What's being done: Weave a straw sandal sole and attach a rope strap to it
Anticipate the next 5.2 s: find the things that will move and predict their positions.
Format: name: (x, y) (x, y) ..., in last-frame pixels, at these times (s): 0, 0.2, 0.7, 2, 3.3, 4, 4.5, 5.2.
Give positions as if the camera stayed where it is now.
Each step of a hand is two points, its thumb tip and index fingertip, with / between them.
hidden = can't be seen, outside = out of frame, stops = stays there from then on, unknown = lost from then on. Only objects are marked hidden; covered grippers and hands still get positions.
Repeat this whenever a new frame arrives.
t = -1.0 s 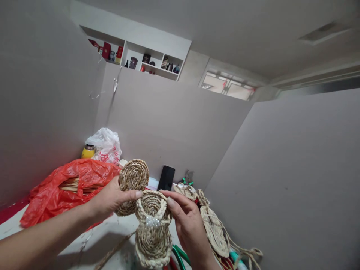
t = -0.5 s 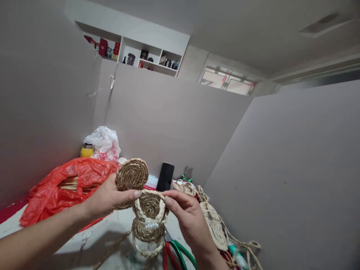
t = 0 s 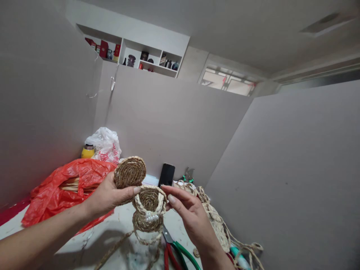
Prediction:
plain woven straw sole: (129, 177) (129, 177) (132, 180) (130, 184) (130, 188) (132, 190) stops
straw sandal with pearl-decorated straps: (150, 214) (150, 215) (150, 218) (154, 224) (150, 215) (148, 215) (149, 214) (159, 218)
left hand: (143, 189)/(143, 179) (143, 189)/(143, 179) (146, 194)/(145, 189) (141, 182)/(141, 183) (144, 189)/(142, 184) (145, 196)/(146, 185) (145, 195)/(145, 185) (144, 189)/(142, 189)
right hand: (169, 196)/(162, 189) (163, 205)/(159, 190) (159, 209)/(155, 195) (168, 200)/(161, 196) (169, 198)/(167, 191) (166, 199)/(166, 192) (165, 199)/(164, 193) (168, 199)/(166, 196)

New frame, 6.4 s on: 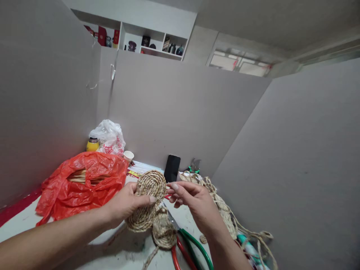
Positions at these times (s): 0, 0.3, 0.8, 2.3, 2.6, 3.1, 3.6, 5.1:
plain woven straw sole: (146, 200) (148, 206) (156, 203) (161, 203) (159, 207) (153, 208) (151, 195) (125, 203)
left hand: (159, 201)/(157, 198) (162, 208)/(162, 204) (153, 190)/(149, 194) (154, 197)/(151, 205) (152, 197)/(149, 205) (151, 197)/(146, 203) (148, 181)/(144, 187) (130, 184)/(130, 183)
right hand: (172, 183)/(167, 189) (167, 190)/(165, 192) (175, 187)/(173, 190) (176, 189)/(171, 189) (176, 190)/(175, 167) (179, 197)/(158, 181) (173, 198)/(162, 177) (167, 206)/(161, 206)

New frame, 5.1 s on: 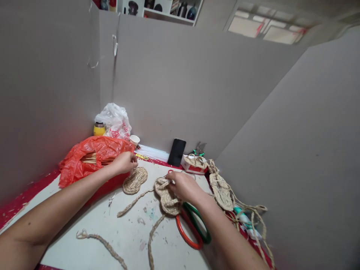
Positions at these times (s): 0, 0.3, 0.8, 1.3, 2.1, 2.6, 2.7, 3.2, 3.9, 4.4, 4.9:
plain woven straw sole: (136, 181) (130, 187) stops
straw sandal with pearl-decorated straps: (168, 197) (197, 190) (193, 192) stops
braided straw rope: (160, 219) (160, 219) (160, 219) (160, 219) (160, 219) (148, 230) (153, 228) (153, 230) (166, 221) (158, 222) (159, 221)
left hand: (139, 165)/(138, 164) (145, 180)/(150, 176) (158, 179)/(161, 174) (168, 187)/(166, 178) (158, 167)/(160, 162) (157, 166)/(159, 166) (156, 166)/(159, 165) (161, 192)/(167, 182) (170, 178)/(164, 181) (176, 196)/(168, 200) (169, 190)/(166, 201)
right hand: (173, 184)/(167, 183) (200, 177)/(190, 174) (161, 188)/(160, 189) (167, 189)/(166, 199) (147, 215)/(138, 206) (146, 198)/(140, 195) (151, 194)/(149, 191) (161, 189)/(164, 195) (172, 185)/(169, 182) (172, 193)/(171, 190) (174, 192)/(175, 196)

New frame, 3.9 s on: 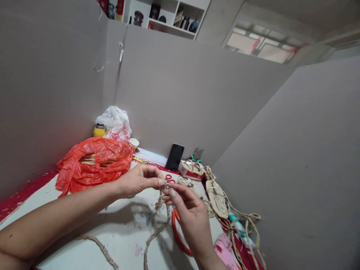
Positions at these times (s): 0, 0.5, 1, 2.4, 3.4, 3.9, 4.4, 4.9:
plain woven straw sole: (129, 190) (129, 190) (129, 190) (129, 190) (129, 190) (138, 184) (187, 195) (207, 214)
braided straw rope: (166, 223) (158, 224) (161, 223) (161, 218) (173, 206) (186, 213) (230, 232) (255, 236)
left hand: (169, 182)/(163, 185) (175, 200)/(166, 204) (168, 194)/(164, 204) (174, 191)/(168, 199) (139, 164)/(138, 161) (142, 169)/(141, 168) (161, 172)/(163, 166) (169, 186)/(167, 177)
right hand: (170, 189)/(168, 186) (170, 197)/(169, 194) (172, 196)/(174, 201) (176, 191)/(172, 195) (206, 184)/(199, 184) (204, 181)/(196, 179) (206, 180)/(201, 183) (206, 181)/(203, 186)

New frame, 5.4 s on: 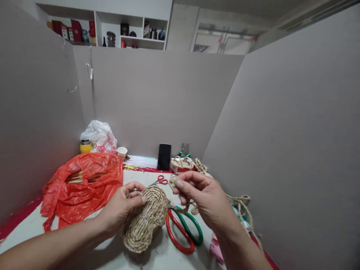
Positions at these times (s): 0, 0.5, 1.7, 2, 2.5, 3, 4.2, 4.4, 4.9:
plain woven straw sole: (146, 218) (138, 207) (150, 200) (143, 198) (127, 194) (121, 187) stops
braided straw rope: (172, 209) (155, 228) (150, 240) (148, 239) (149, 231) (164, 217) (159, 211) (159, 209) (161, 208)
left hand: (150, 199)/(144, 193) (148, 195)/(147, 187) (144, 191)/(142, 185) (143, 191)/(142, 185) (139, 194)/(141, 187) stops
right hand: (176, 180)/(178, 184) (165, 188)/(168, 193) (144, 206)/(141, 210) (145, 207)/(141, 210) (143, 209)/(142, 215) (171, 178)/(176, 180) (176, 180)/(180, 181) (175, 181)/(181, 183) (175, 184)/(178, 185)

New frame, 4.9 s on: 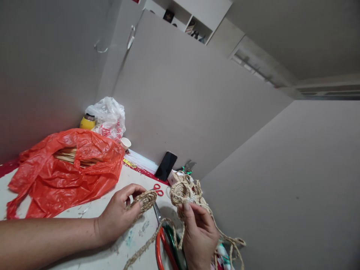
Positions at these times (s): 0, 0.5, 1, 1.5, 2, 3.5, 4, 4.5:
plain woven straw sole: (143, 202) (143, 202) (144, 202) (144, 202) (144, 202) (140, 220) (142, 222) (145, 220)
straw sandal with pearl-decorated straps: (181, 199) (182, 197) (182, 198) (182, 198) (181, 198) (190, 208) stops
braided straw rope: (160, 226) (160, 225) (159, 227) (160, 226) (158, 229) (146, 247) (150, 245) (150, 248)
left hand: (140, 201)/(148, 197) (142, 201)/(149, 196) (141, 201)/(148, 196) (141, 201)/(148, 197) (141, 202)/(148, 198) (152, 203)/(151, 202) (152, 203)/(150, 204) (151, 210)/(153, 207)
right hand: (186, 206)/(187, 206) (185, 204)/(185, 205) (184, 202)/(184, 202) (184, 201)/(183, 201) (185, 198)/(185, 199) (159, 201)/(158, 197) (158, 208)/(156, 205) (159, 212)/(155, 211)

